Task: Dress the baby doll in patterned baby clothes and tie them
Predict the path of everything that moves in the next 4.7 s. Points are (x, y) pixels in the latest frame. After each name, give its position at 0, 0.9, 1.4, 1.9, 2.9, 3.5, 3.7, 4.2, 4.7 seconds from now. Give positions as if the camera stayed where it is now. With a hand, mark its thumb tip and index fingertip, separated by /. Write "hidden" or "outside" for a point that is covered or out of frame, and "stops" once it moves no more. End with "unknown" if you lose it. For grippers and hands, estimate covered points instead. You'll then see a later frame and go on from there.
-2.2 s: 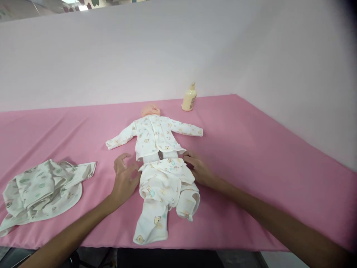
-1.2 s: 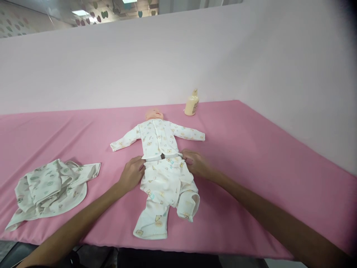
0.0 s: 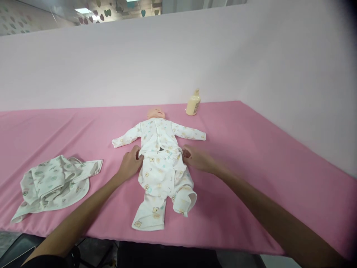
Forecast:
white patterned baby shirt: (158, 133) (155, 131) (153, 131) (151, 131) (151, 132) (149, 131) (148, 130) (147, 128) (143, 129)
left hand: (142, 155)/(140, 156) (143, 145)/(149, 138) (142, 147)/(146, 141) (135, 151)/(135, 156) (137, 158)/(135, 165) (138, 163)/(131, 168) (136, 161)/(129, 167) (137, 140)/(136, 147) (140, 151)/(135, 158)
right hand: (181, 156)/(187, 158) (161, 147)/(161, 147) (165, 133)/(163, 135) (142, 154)/(145, 156) (145, 159)/(142, 154) (143, 148)/(143, 150) (147, 153)/(146, 153) (148, 148)/(148, 142) (149, 141)/(149, 143)

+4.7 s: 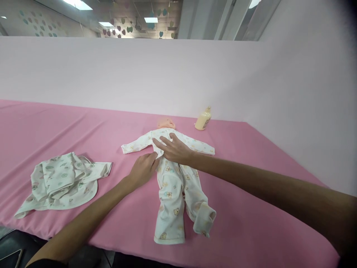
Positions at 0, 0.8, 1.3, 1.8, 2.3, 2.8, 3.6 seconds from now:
white patterned baby shirt: (166, 137) (166, 141) (174, 138) (184, 137) stops
left hand: (156, 158)/(152, 165) (159, 165)/(154, 170) (180, 156)/(185, 153) (173, 155)/(177, 150) (171, 145)/(170, 150) (179, 146)/(169, 144) (186, 153)/(186, 156)
right hand: (165, 149)/(163, 152) (188, 154)/(186, 150) (198, 142)/(203, 151) (206, 147)/(206, 153) (203, 147)/(206, 154) (202, 146)/(202, 152) (204, 144)/(204, 149)

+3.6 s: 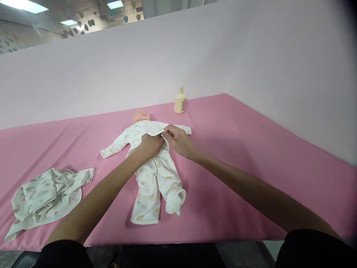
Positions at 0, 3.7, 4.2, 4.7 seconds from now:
right hand: (165, 132)/(166, 137) (169, 151)/(175, 158) (167, 158)/(174, 164) (170, 154)/(177, 161)

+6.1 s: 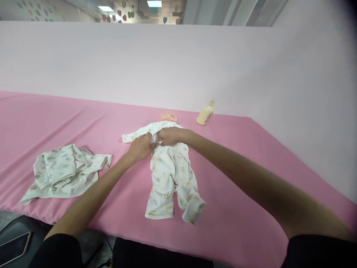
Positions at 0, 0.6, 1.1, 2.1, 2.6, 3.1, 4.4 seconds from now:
left hand: (154, 143)/(151, 144) (149, 155)/(148, 161) (150, 141)/(145, 147) (152, 141)/(154, 143) (155, 150)/(157, 154) (150, 150)/(152, 144) (157, 150)/(160, 150)
right hand: (164, 145)/(164, 145) (170, 137)/(168, 139) (162, 136)/(165, 139) (156, 157)/(153, 153) unknown

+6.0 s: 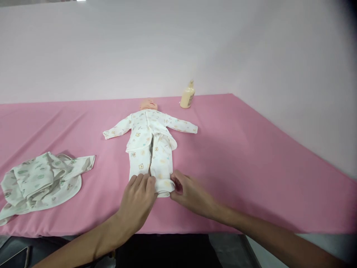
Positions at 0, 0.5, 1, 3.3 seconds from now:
white patterned baby shirt: (149, 126) (149, 126) (150, 122) (156, 123)
left hand: (148, 187)/(155, 184) (156, 173)/(160, 168) (166, 140)/(167, 136) (167, 137)/(165, 136)
right hand: (174, 191)/(176, 187) (174, 148)/(173, 142) (169, 119)/(171, 124) (170, 134)/(177, 139)

